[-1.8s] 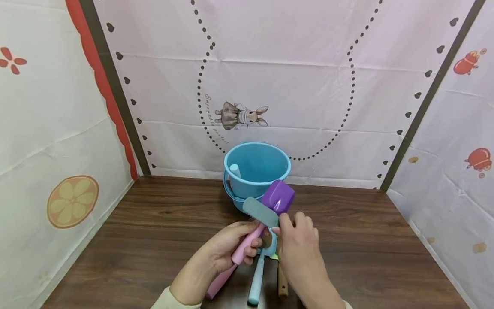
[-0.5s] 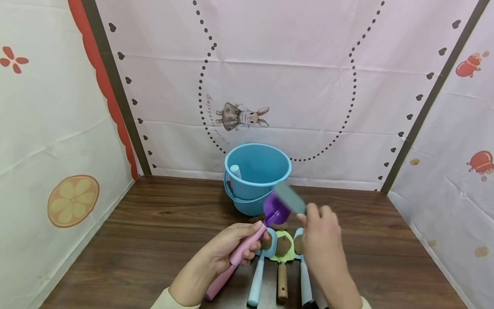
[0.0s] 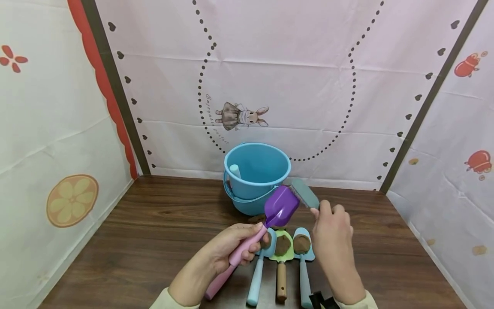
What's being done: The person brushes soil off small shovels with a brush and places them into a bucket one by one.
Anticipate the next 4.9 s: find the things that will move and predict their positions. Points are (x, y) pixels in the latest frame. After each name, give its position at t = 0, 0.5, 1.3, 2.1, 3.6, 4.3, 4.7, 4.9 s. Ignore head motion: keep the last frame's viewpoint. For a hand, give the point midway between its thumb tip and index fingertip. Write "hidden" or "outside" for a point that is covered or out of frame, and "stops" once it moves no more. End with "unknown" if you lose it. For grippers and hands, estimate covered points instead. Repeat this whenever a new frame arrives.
grey-blue scrub brush: (310, 198) (274, 214) (311, 199) (312, 199) (309, 200) (308, 200) stops
purple shovel with pink handle: (266, 226) (263, 224) (260, 223) (248, 197) hidden hidden hidden hidden
left hand: (254, 231) (251, 229) (247, 228) (237, 202) (241, 168) (245, 169) (241, 187) (232, 199)
right hand: (303, 210) (275, 224) (308, 212) (307, 211) (305, 213) (304, 214) stops

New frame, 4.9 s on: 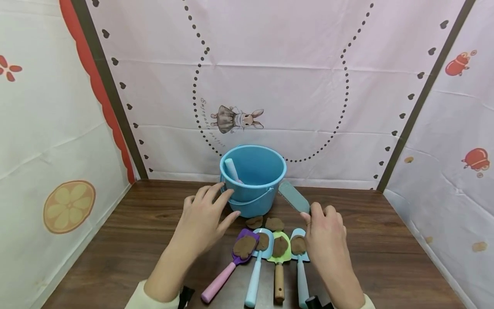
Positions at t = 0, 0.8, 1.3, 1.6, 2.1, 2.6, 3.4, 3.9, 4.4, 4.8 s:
grey-blue scrub brush: (299, 202) (300, 201) (300, 201) (300, 201) (299, 201) (304, 204) (302, 204) (294, 206) (286, 208) (276, 213)
purple shovel with pink handle: (234, 264) (234, 264) (234, 264) (234, 264) (232, 263) (233, 262) (233, 240) (236, 216) (243, 214) (244, 216)
left hand: (227, 201) (223, 210) (225, 251) (226, 267) (218, 266) (215, 264) (218, 243) (224, 216) (231, 214) (233, 216)
right hand: (296, 216) (295, 215) (296, 215) (295, 216) (296, 216) (300, 218) (299, 220) (290, 220) (284, 223) (275, 228)

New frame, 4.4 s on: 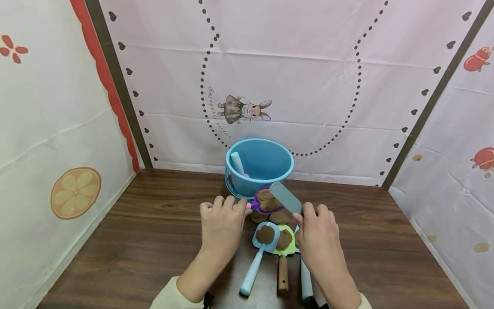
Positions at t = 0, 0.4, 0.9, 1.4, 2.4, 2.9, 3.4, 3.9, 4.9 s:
grey-blue scrub brush: (291, 202) (281, 206) (270, 213) (278, 209) (279, 208) (287, 203) (290, 205) (272, 213) (305, 200)
purple shovel with pink handle: (249, 206) (250, 208) (263, 207) (262, 212) (259, 212) (257, 216) stops
left hand: (236, 205) (238, 208) (240, 212) (247, 208) (244, 210) (243, 216) stops
right hand: (289, 216) (279, 221) (268, 227) (278, 219) (278, 218) (284, 215) (288, 215) (273, 223) (300, 211)

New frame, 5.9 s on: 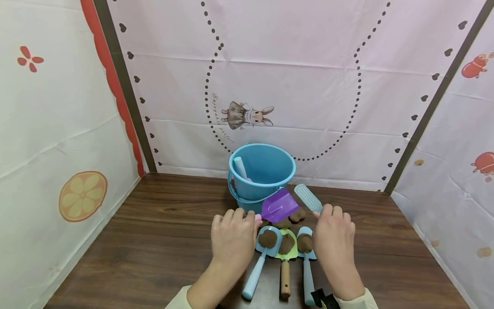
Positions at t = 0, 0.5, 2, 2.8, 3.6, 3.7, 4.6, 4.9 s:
grey-blue scrub brush: (312, 203) (311, 202) (309, 200) (305, 200) (309, 199) (306, 198) (273, 215) (301, 201)
left hand: (247, 218) (247, 217) (251, 224) (252, 224) (254, 224) stops
right hand: (310, 215) (308, 216) (304, 214) (300, 214) (304, 212) (300, 213) (275, 225) (297, 214)

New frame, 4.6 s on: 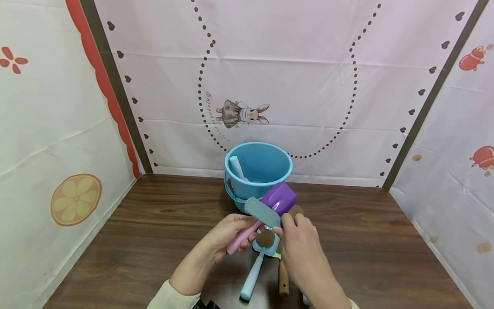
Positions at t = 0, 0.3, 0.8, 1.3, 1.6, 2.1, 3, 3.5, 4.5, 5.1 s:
grey-blue scrub brush: (269, 215) (297, 200) (270, 214) (310, 194) (311, 194) (310, 194) (312, 194) (312, 194) (310, 196) (309, 196)
purple shovel with pink handle: (260, 222) (261, 222) (261, 221) (261, 223) (261, 223) (259, 213) (256, 197) (254, 170) (257, 178) (253, 179)
right hand: (271, 225) (293, 213) (270, 225) (306, 208) (307, 208) (307, 210) (308, 209) (307, 209) (304, 212) (303, 212)

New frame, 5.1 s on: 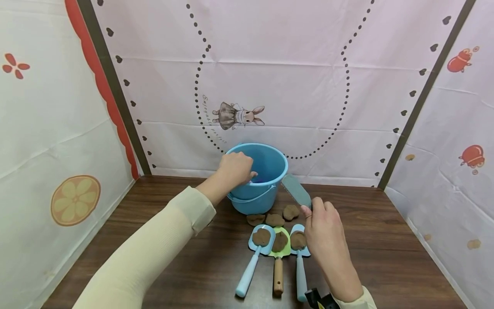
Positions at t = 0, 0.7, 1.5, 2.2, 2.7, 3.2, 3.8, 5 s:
grey-blue scrub brush: (301, 195) (299, 196) (297, 197) (297, 197) (294, 199) (293, 199) (293, 199) (280, 203)
light blue shovel: (255, 256) (255, 256) (255, 256) (255, 256) (255, 256) (255, 256) (253, 254) (241, 214)
left hand: (243, 171) (234, 169) (233, 201) (233, 206) (247, 248) (246, 265) (239, 260) (231, 216)
right hand: (296, 210) (294, 211) (292, 211) (293, 210) (291, 212) (290, 212) (290, 212) (279, 218)

